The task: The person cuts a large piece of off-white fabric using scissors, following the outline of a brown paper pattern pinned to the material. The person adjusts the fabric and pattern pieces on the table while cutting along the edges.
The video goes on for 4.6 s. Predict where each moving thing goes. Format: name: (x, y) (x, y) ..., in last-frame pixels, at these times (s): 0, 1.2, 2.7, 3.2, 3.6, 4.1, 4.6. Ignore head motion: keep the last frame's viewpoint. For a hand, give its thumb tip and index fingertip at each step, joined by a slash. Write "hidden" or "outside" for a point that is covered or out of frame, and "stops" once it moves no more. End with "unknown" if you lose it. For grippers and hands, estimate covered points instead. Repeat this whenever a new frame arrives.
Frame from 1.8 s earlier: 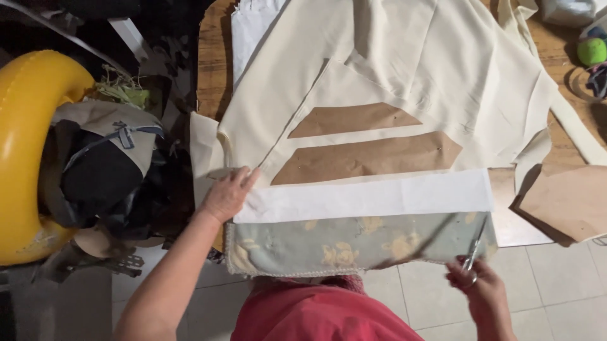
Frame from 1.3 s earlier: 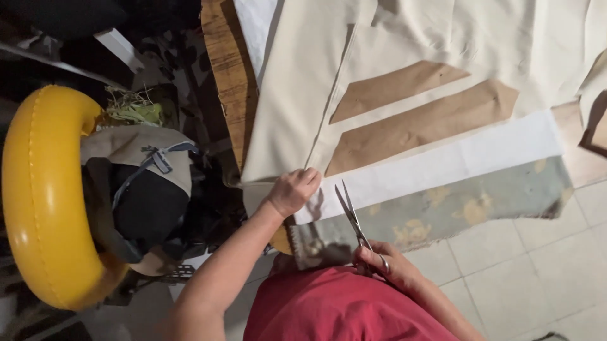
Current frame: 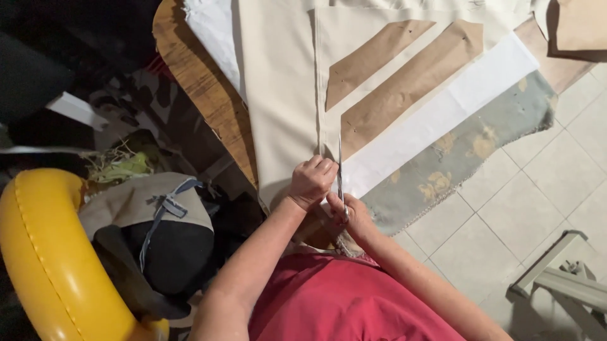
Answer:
silver metal scissors: (341, 185) (339, 173) (337, 159) (337, 156) (336, 145) (337, 139) (339, 135)
large off-white fabric: (356, 24) (354, 18) (352, 7) (352, 3) outside stops
right hand: (327, 193)/(332, 211) (327, 188)/(333, 205) (321, 177)/(329, 195) (322, 170)/(331, 188) (320, 158)/(329, 178) (323, 149)/(331, 170) (321, 149)/(332, 168)

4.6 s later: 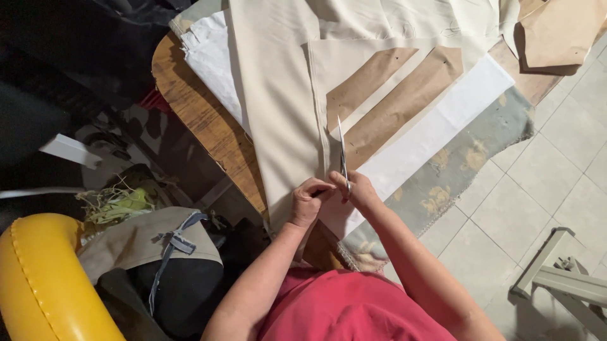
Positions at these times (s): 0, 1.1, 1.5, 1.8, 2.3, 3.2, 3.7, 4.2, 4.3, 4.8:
silver metal scissors: (343, 157) (343, 153) (343, 153) (352, 182) (462, 242) (552, 180) (502, 95) (515, 95) (514, 90) (501, 86)
large off-white fabric: (346, 33) (346, 33) (347, 33) (347, 33) (361, 33) (380, 26) (383, 13) (393, 10) (396, 8) (398, 5)
left hand: (333, 191)/(333, 187) (332, 189)/(333, 189) (329, 188)/(329, 187) (287, 159)/(288, 161) (353, 159)/(334, 148) (411, 116)/(410, 95) (436, 102)/(442, 78) (473, 88)/(469, 75) (473, 86)/(470, 75) (473, 77)/(476, 70)
right hand: (328, 172)/(338, 189) (328, 165)/(339, 184) (326, 168)/(337, 185) (350, 211)/(356, 224) (459, 255)/(458, 274) (548, 199)/(547, 207) (502, 100)/(492, 121) (518, 99)/(506, 122) (517, 94)/(505, 117) (504, 92)/(494, 115)

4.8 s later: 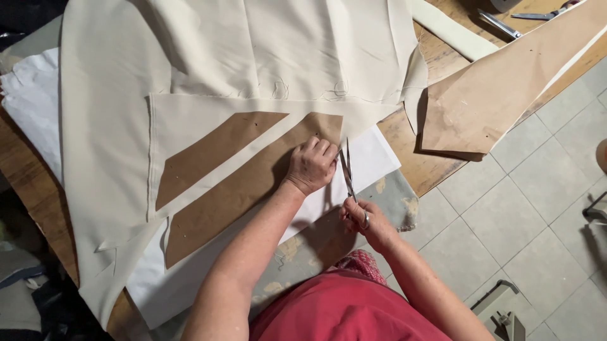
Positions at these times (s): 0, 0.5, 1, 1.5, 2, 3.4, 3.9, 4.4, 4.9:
silver metal scissors: (349, 184) (341, 192) (336, 162) (335, 162) (335, 161) (339, 149) (339, 149) (341, 146) (340, 138)
left hand: (332, 161)/(329, 157) (327, 153)/(324, 160) (324, 149)/(321, 155) (322, 148)/(322, 153) (323, 149)/(324, 153) (320, 150)/(324, 151) (318, 149)/(324, 149) stops
right hand: (343, 195)/(339, 214) (330, 204)/(329, 218) (318, 172)/(323, 195) (315, 172)/(320, 194) (316, 172)/(322, 194) (322, 159)/(330, 181) (322, 160)/(330, 181) (323, 155)/(331, 177) (324, 146)/(331, 169)

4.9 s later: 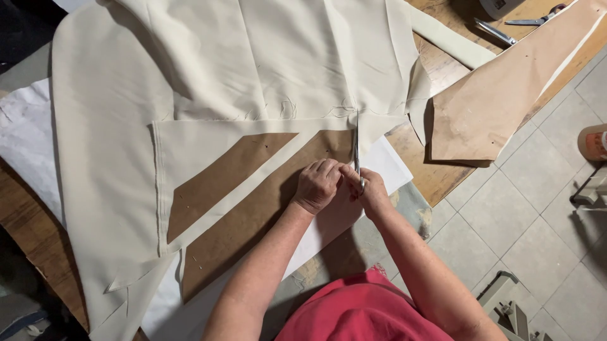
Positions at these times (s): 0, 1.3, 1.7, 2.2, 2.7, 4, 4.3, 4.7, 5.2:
silver metal scissors: (357, 154) (378, 147) (391, 129) (397, 118) (397, 120) (380, 124) (380, 125) (374, 126) (372, 126)
large off-white fabric: (226, 99) (229, 98) (238, 95) (244, 95) (250, 98) stops
left hand: (339, 165)/(339, 169) (343, 172)/(341, 172) (372, 154)/(365, 150) (357, 129)/(355, 131) (353, 127)/(358, 135) stops
right hand: (341, 164)/(348, 186) (381, 164)/(390, 176) (413, 138)/(421, 146) (421, 127)/(423, 128) (425, 133)/(422, 128) (400, 140)/(403, 136) (403, 141)/(407, 134) (396, 145)/(400, 137) (390, 150)/(396, 139)

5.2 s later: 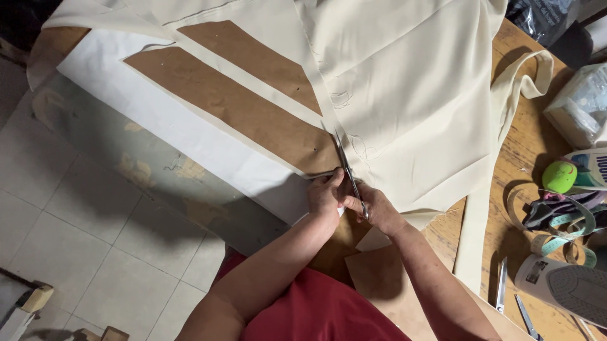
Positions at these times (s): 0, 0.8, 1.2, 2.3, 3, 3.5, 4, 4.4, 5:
silver metal scissors: (349, 173) (347, 168) (346, 163) (345, 159) (346, 157) (363, 146) (353, 139) (356, 139) (350, 139)
left hand: (343, 164)/(337, 178) (340, 168)/(333, 183) (338, 168)/(334, 181) (339, 171)/(337, 182) (339, 176)/(340, 185) (362, 188)/(357, 154) (355, 196)/(355, 153) stops
right hand: (331, 198)/(346, 205) (337, 193)/(351, 203) (331, 185)/(345, 193) (333, 182)/(346, 190) (330, 180)/(346, 190) (375, 171)/(384, 175) (373, 172)/(379, 161) (372, 170)/(382, 160) (349, 172)/(352, 147)

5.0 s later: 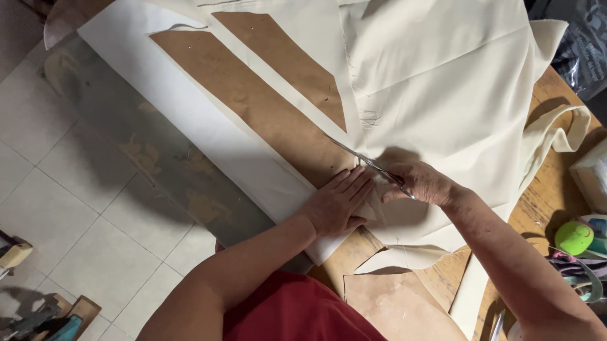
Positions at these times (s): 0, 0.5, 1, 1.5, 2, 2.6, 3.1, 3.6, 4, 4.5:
silver metal scissors: (371, 164) (372, 163) (369, 162) (363, 161) (360, 157) (356, 156) (353, 153) (352, 152) stops
right hand: (365, 199)/(371, 172) (378, 198)/(390, 188) (373, 195)/(384, 184) (357, 191)/(368, 176) (362, 192)/(370, 178) (356, 194)/(363, 180) (357, 185)/(367, 175) (356, 184)/(367, 175) (356, 182)/(371, 178) (352, 180)/(366, 176)

